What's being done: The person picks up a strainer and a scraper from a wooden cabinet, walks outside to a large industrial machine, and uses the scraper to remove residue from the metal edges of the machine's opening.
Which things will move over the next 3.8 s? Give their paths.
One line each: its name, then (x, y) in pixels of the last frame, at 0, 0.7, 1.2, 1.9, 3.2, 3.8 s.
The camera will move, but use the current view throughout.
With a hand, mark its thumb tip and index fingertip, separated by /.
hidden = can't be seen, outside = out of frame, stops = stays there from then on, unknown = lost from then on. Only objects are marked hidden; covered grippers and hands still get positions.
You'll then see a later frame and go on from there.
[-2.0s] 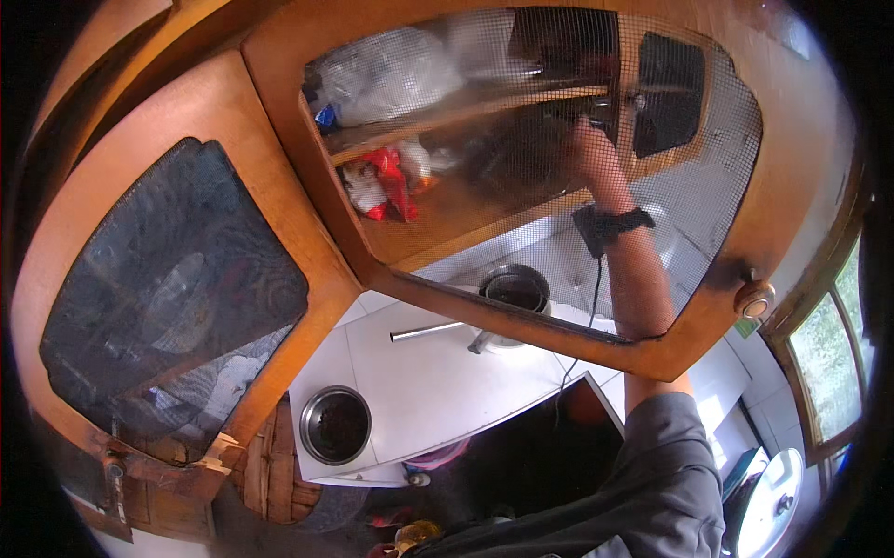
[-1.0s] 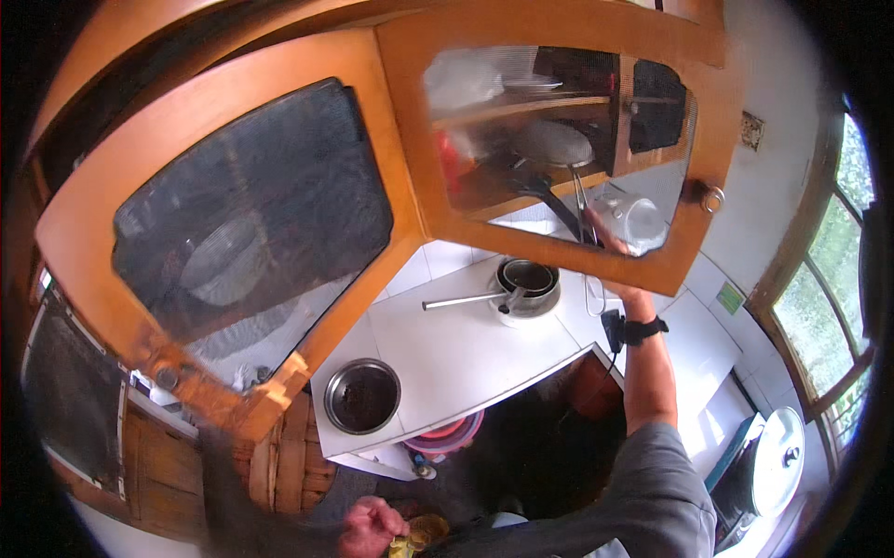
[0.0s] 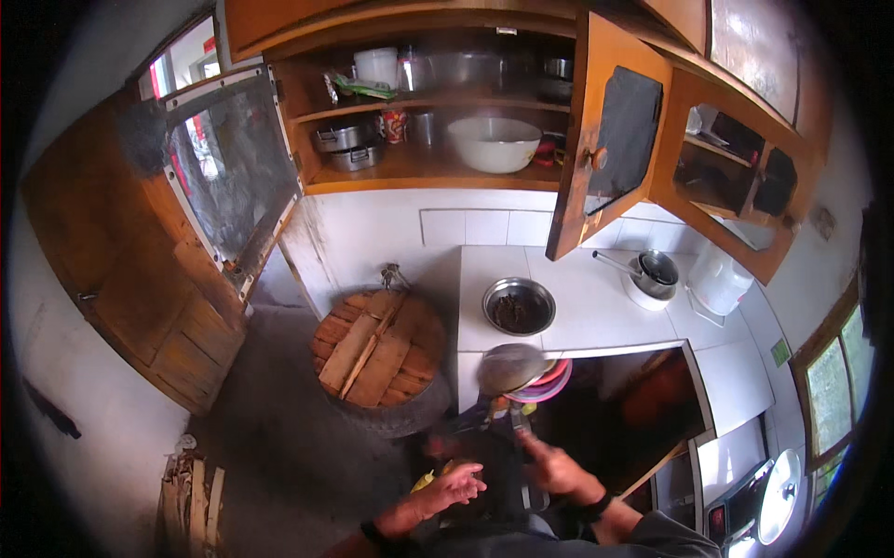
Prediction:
metal mesh strainer with wire handle: (510, 370) (251, 440) (180, 413) (194, 330) (230, 197) (238, 173)
black-handled scraper: (514, 416) hidden hidden (193, 365) (232, 210) (243, 182)
left hand: (471, 486)/(479, 469) (296, 486)/(309, 479) (220, 466)/(231, 461) (204, 375)/(206, 377) (237, 215)/(235, 216) (244, 185)/(244, 188)
right hand: (524, 469)/(522, 432) (294, 502)/(278, 472) (212, 453)/(203, 413) (303, 342)/(312, 326) (229, 230)/(235, 221) (244, 195)/(249, 186)

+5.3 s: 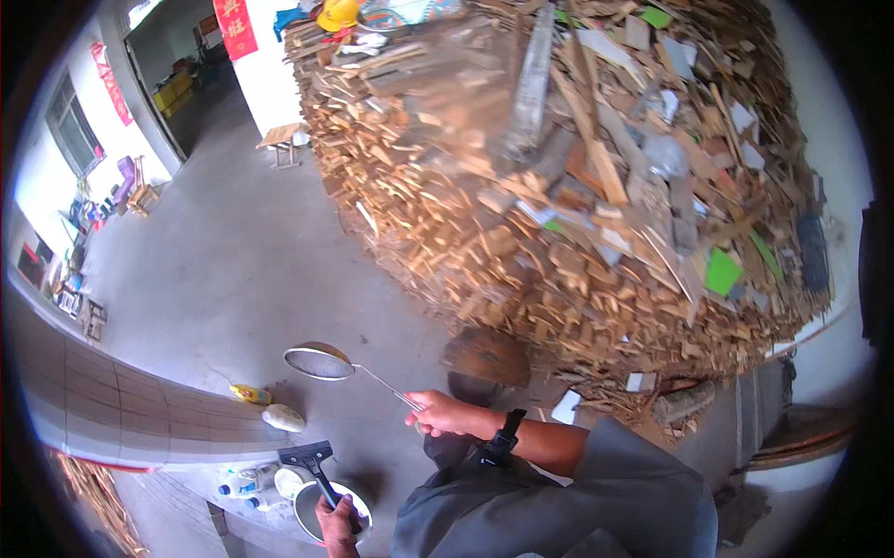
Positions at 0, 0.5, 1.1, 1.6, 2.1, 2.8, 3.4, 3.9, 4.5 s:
metal mesh strainer with wire handle: (320, 361) (213, 254) (229, 177) (190, 180) (198, 219) (135, 273) (103, 351) (108, 411) (104, 467)
black-handled scraper: (317, 473) (221, 344) (170, 235) (172, 280) (168, 319) (136, 342) (125, 402) (128, 436) (135, 490)
left hand: (346, 493)/(343, 498) (243, 359)/(241, 365) (181, 242)/(181, 247) (184, 275)/(184, 279) (176, 310)/(177, 312) (142, 327)/(145, 328) (126, 386)/(128, 386) (125, 424)/(126, 422) (130, 480)/(132, 478)
right hand: (415, 418)/(397, 398) (283, 296)/(276, 284) (254, 202)/(258, 200) (218, 171)/(220, 172) (217, 202)/(216, 204) (144, 248)/(146, 249) (105, 323)/(106, 324) (102, 382)/(104, 384) (94, 441)/(96, 443)

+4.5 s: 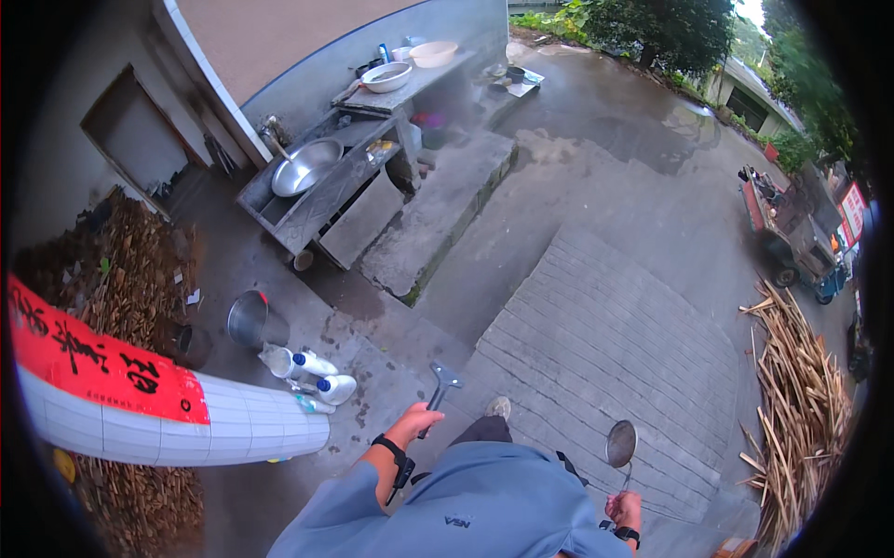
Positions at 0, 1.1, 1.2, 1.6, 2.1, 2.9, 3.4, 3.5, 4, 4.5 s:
metal mesh strainer with wire handle: (620, 444) (666, 312) (665, 314) (665, 279) (673, 238) (645, 223) (635, 218) (634, 220) (641, 228) (655, 234)
black-handled scraper: (439, 392) (521, 283) (530, 267) (562, 216) (564, 229) (554, 219) (552, 218) (553, 216) (553, 213) (575, 189)
left hand: (441, 411)/(435, 413) (528, 299)/(523, 303) (537, 283)/(531, 287) (567, 228)/(562, 231) (572, 239)/(569, 242) (562, 228)/(560, 233) (560, 227)/(559, 231) (561, 225)/(559, 229) (561, 223)/(559, 225) (575, 199)/(572, 198)
right hand: (616, 494)/(614, 490) (679, 356)/(678, 352) (675, 355)/(672, 353) (678, 314)/(676, 312) (692, 269)/(690, 267) (670, 246)/(667, 244) (663, 235)/(662, 236) (663, 237)/(662, 237) (665, 249)/(667, 251) (667, 258)/(669, 261)

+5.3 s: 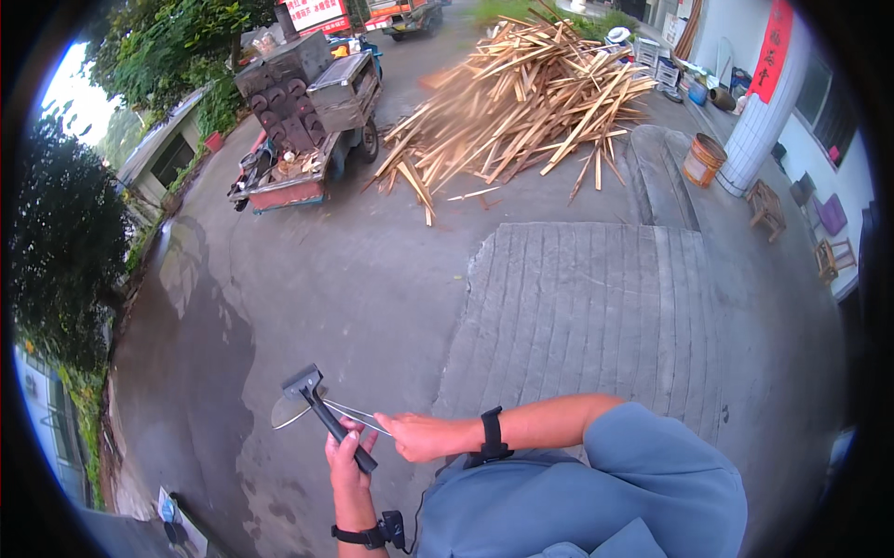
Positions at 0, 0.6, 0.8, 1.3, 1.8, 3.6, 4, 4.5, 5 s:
metal mesh strainer with wire handle: (292, 409) (212, 276) (188, 281) (172, 244) (150, 224) (231, 112) (246, 92) (274, 65) (284, 55)
black-handled scraper: (319, 405) (238, 273) (215, 274) (195, 234) (173, 226) (224, 122) (244, 95) (281, 72) (303, 50)
left hand: (351, 431)/(347, 424) (258, 285)/(255, 285) (233, 284)/(230, 287) (194, 251)/(192, 250) (162, 231)/(163, 231) (223, 123)/(222, 123) (241, 99)/(241, 100) (269, 74)/(271, 72) (284, 61)/(285, 61)
right hand: (399, 439)/(378, 414) (265, 298)/(264, 286) (226, 288)/(230, 283) (193, 247)/(196, 246) (177, 227)/(178, 225) (225, 124)/(227, 124) (246, 97)/(248, 96) (278, 73)/(281, 73) (302, 50)/(304, 50)

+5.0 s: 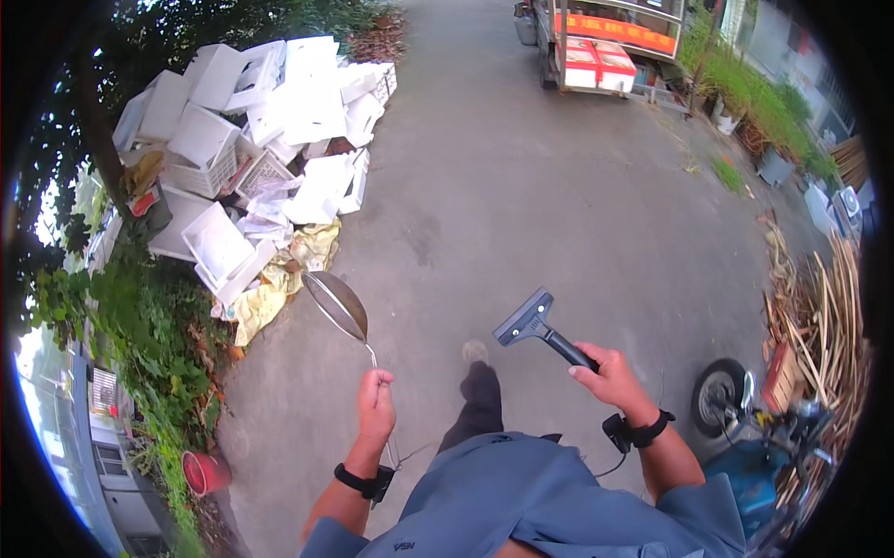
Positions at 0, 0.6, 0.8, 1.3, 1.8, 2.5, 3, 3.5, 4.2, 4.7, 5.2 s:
metal mesh strainer with wire handle: (335, 306) (390, 47) (382, 37) (386, 19) outside outside outside outside outside outside outside
black-handled scraper: (545, 333) (514, 117) (495, 79) (478, 32) (463, 7) outside outside outside outside outside outside
left hand: (382, 386)/(388, 380) (415, 83)/(416, 78) (405, 66)/(400, 60) (408, 33)/(406, 34) (416, 5)/(417, 5) outside outside outside outside outside outside
right hand: (573, 369)/(571, 350) (526, 125)/(528, 126) (509, 85)/(511, 87) (484, 34)/(487, 36) (468, 8)/(470, 10) outside outside outside outside outside outside

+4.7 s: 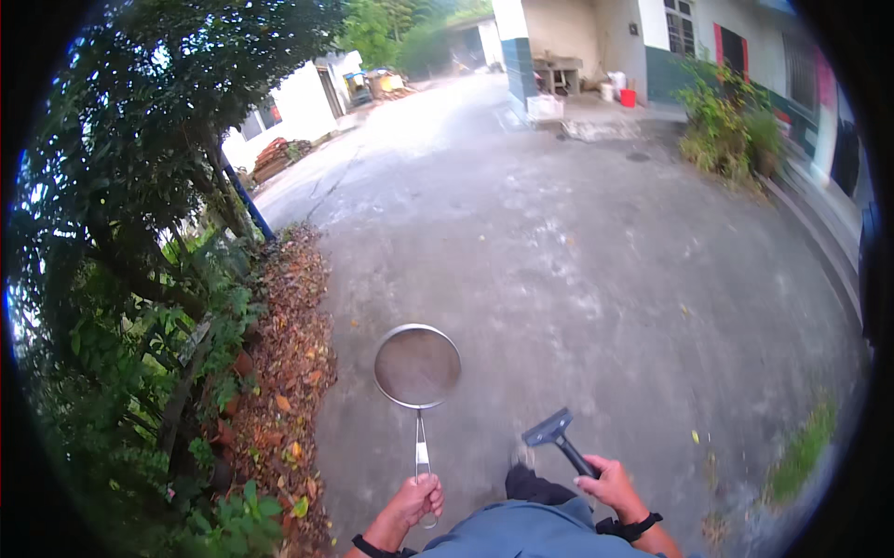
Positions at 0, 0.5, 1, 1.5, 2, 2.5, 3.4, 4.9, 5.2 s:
metal mesh strainer with wire handle: (418, 367) (363, 243) (419, 130) (416, 124) (438, 111) (418, 106) (401, 97) (388, 90) (381, 99)
black-handled scraper: (562, 441) (487, 239) (457, 174) (432, 144) (437, 128) (429, 115) (412, 104) (405, 97) (404, 98)
left hand: (433, 472)/(434, 484) (401, 294)/(402, 303) (429, 165)/(428, 170) (424, 145)/(422, 148) (432, 127)/(431, 128) (423, 117)/(423, 118) (407, 104)/(408, 105) (390, 96)/(392, 97) (388, 103)/(389, 104)
right hand: (575, 478)/(578, 461) (503, 253)/(504, 246) (469, 177)/(468, 174) (446, 141)/(441, 142) (445, 127)/(444, 127) (436, 113)/(433, 113) (419, 102)/(417, 103) (407, 96)/(407, 96) (406, 97)/(406, 98)

